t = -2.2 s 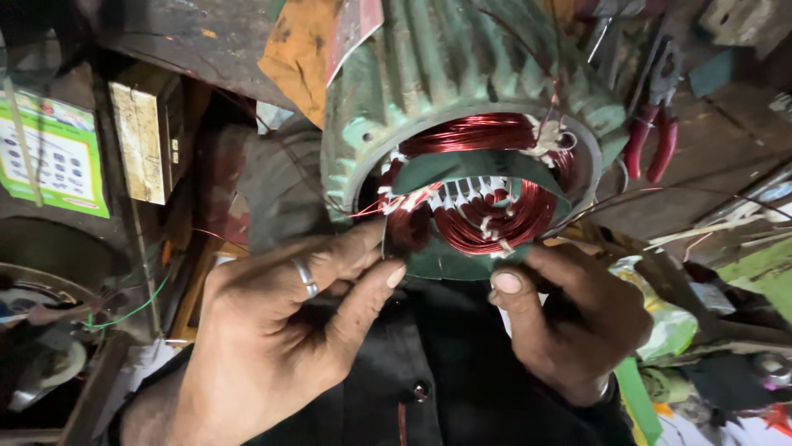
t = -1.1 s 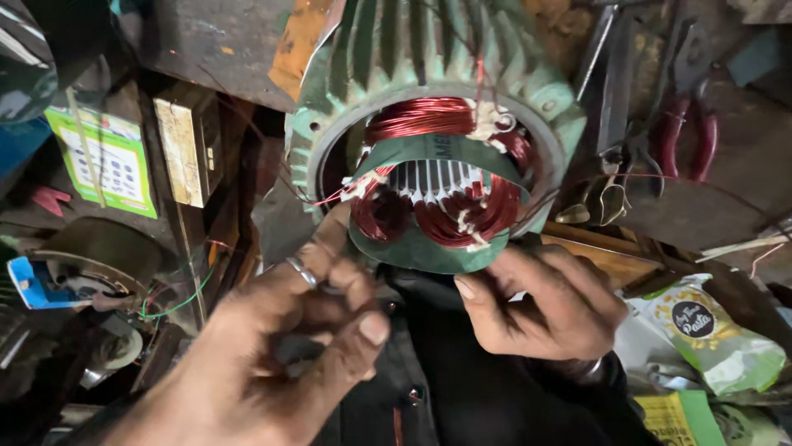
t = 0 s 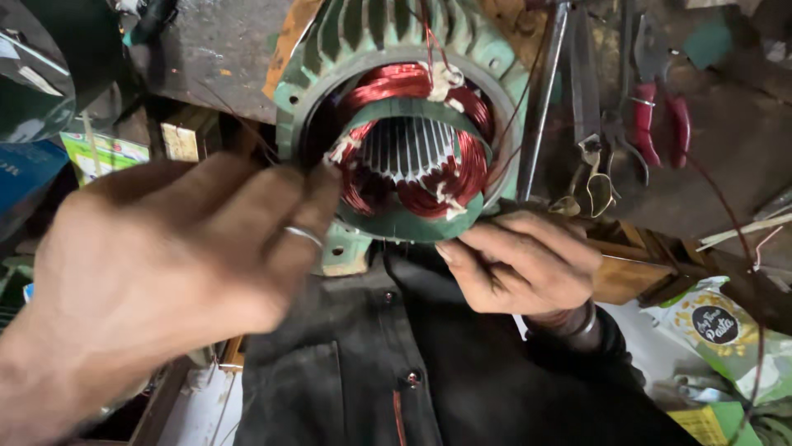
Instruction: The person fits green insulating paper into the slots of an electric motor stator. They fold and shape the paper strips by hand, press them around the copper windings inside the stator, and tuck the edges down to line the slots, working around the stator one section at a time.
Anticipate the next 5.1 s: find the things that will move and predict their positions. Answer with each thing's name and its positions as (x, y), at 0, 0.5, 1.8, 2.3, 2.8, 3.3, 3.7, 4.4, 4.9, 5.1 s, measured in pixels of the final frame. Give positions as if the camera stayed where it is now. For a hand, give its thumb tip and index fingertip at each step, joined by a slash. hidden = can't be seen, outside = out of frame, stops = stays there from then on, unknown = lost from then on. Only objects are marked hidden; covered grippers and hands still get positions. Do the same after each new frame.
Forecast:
green insulating paper strip: (413, 171) (412, 192) (416, 193) (421, 191) (426, 171) (424, 187) (420, 201) (413, 202) (412, 189) (415, 189)
left hand: (295, 225)/(318, 175) (373, 172)/(452, 149) (376, 184)/(471, 145) (362, 143)/(444, 135) (338, 228)/(334, 197) (373, 327)/(353, 218) (336, 363)/(339, 237) (362, 389)/(337, 225) (357, 335)/(327, 189) (352, 263)/(326, 192)
right hand: (452, 229)/(470, 216) (448, 238)/(470, 233) (443, 264)/(444, 251) (439, 246)/(440, 235) (405, 243)/(405, 241) (416, 272)/(400, 240) (402, 262)/(390, 251) (407, 259)/(390, 249) (413, 253)/(386, 231) (417, 244)/(399, 229)

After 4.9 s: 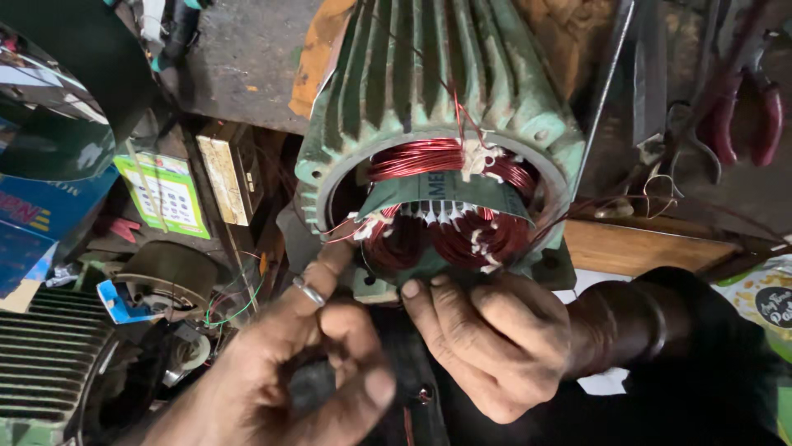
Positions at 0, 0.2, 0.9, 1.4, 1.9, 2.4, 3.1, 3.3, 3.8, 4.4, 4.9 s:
left hand: (387, 385)/(352, 231) (381, 300)/(351, 229) (378, 267)/(365, 214) (398, 305)/(369, 251) (374, 343)/(375, 292) (345, 416)/(363, 297) (342, 412)/(370, 296) (325, 406)/(364, 302) (339, 428)/(388, 243) (361, 330)/(324, 309) (354, 386)/(390, 257)
right hand: (444, 294)/(415, 276) (448, 284)/(429, 271) (465, 301)/(442, 277) (469, 295)/(447, 283) (469, 287)/(445, 278) (474, 288)/(447, 279) (467, 291)/(443, 275) (466, 291)/(442, 275) (468, 286)/(446, 268) (466, 292)/(445, 274) (461, 291)/(444, 274)

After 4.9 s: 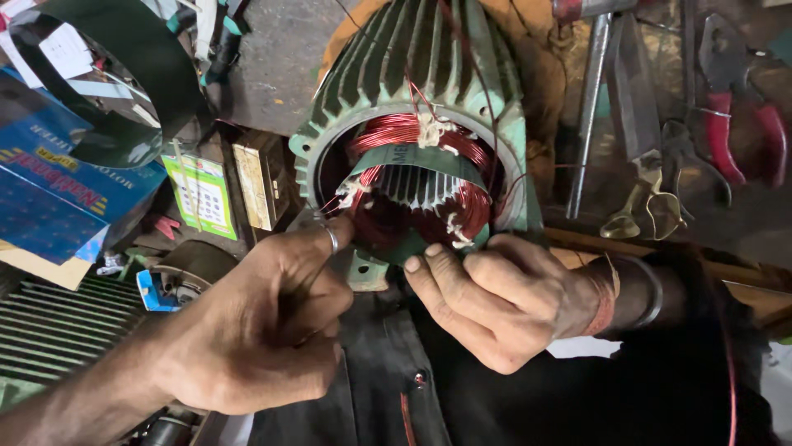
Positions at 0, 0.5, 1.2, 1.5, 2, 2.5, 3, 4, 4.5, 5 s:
green insulating paper strip: (418, 203) (417, 201) (415, 185) (423, 194) (433, 206) (424, 202) (420, 211) (418, 209) (420, 204) (428, 194)
left hand: (330, 353)/(372, 237) (339, 313)/(364, 245) (427, 252)/(464, 210) (404, 219)/(500, 197) (407, 229)/(477, 196) (377, 288)/(431, 238) (318, 240)/(337, 232) (347, 254)/(337, 234) (359, 268)/(335, 239) (318, 273)/(346, 227)
right hand: (437, 275)/(419, 255) (438, 268)/(412, 252) (449, 285)/(436, 268) (445, 282)/(419, 256) (444, 283)/(423, 258) (450, 268)/(419, 265) (460, 258)/(420, 264) (450, 263)/(417, 266) (452, 260)/(416, 261) (468, 271)/(426, 255)

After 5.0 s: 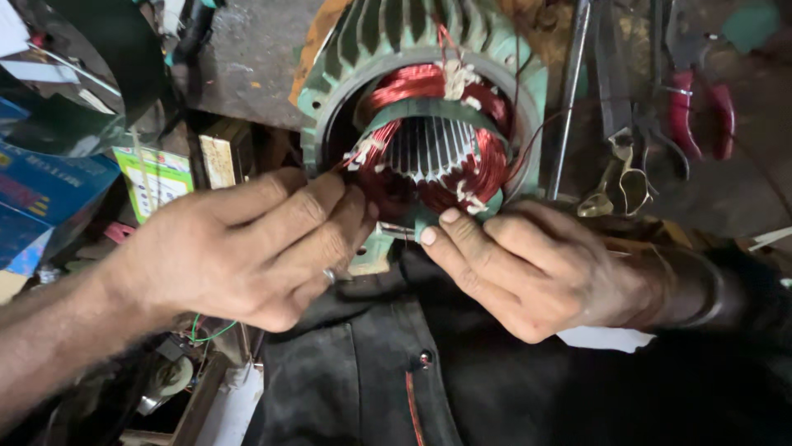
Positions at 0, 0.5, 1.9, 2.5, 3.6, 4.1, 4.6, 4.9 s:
green insulating paper strip: (434, 161) (447, 166) (446, 192) (437, 173) (439, 139) (443, 136) (451, 152) (455, 152)
left hand: (318, 251)/(351, 196) (347, 258)/(378, 218) (378, 242)/(362, 196) (379, 241)/(371, 227) (400, 225)/(370, 198) (405, 213)/(377, 196) (383, 240)/(405, 225) (387, 233)/(404, 221)
right hand: (474, 241)/(434, 225) (485, 239)/(471, 232) (441, 265)/(424, 253) (432, 242)/(427, 224) (475, 226)/(459, 216) (452, 243)/(449, 228) (509, 224)/(476, 214) (525, 240)/(487, 217)

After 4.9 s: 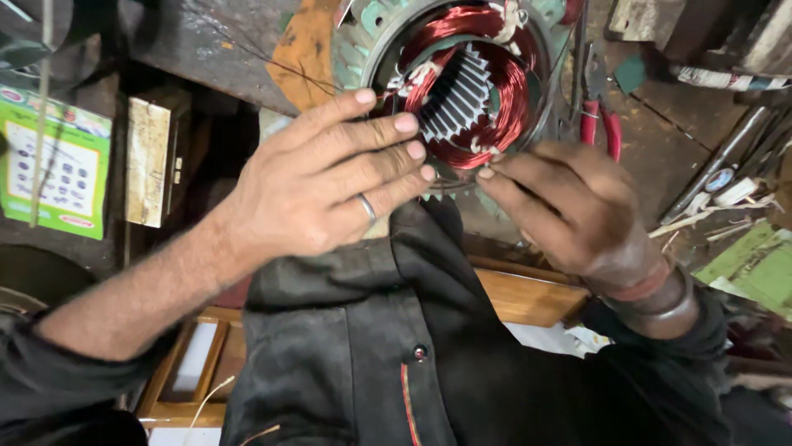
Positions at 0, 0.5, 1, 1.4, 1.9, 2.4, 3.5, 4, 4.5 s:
green insulating paper strip: (470, 107) (482, 118) (491, 148) (485, 152) (482, 169) (485, 165) (471, 160) (470, 165) (464, 141)
left hand: (397, 184)/(423, 167) (415, 183)/(436, 173) (420, 206)/(450, 187) (424, 209)/(456, 185) (423, 221)/(454, 200) (429, 220)/(453, 193) (416, 220)/(446, 201) (413, 216)/(447, 206) (430, 178)/(432, 173)
right hand: (514, 199)/(491, 171) (525, 211)/(502, 169) (512, 206)/(533, 184) (520, 196)/(514, 194) (519, 216)/(513, 229) (521, 215)/(510, 203) (510, 223)/(500, 188) (517, 212)/(495, 207) (517, 187)/(499, 190)

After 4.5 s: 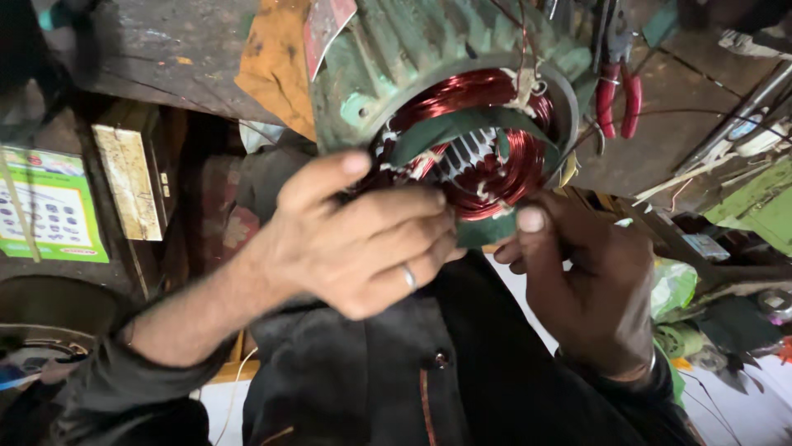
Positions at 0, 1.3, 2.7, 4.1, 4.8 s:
left hand: (438, 235)/(440, 229) (443, 232)/(426, 228) (440, 230)/(418, 235) (365, 129)/(336, 125) (360, 156)/(365, 148)
right hand: (530, 218)/(510, 211) (506, 291)/(517, 194) (517, 219)/(491, 206) (544, 181)/(569, 172) (538, 184)/(544, 179)

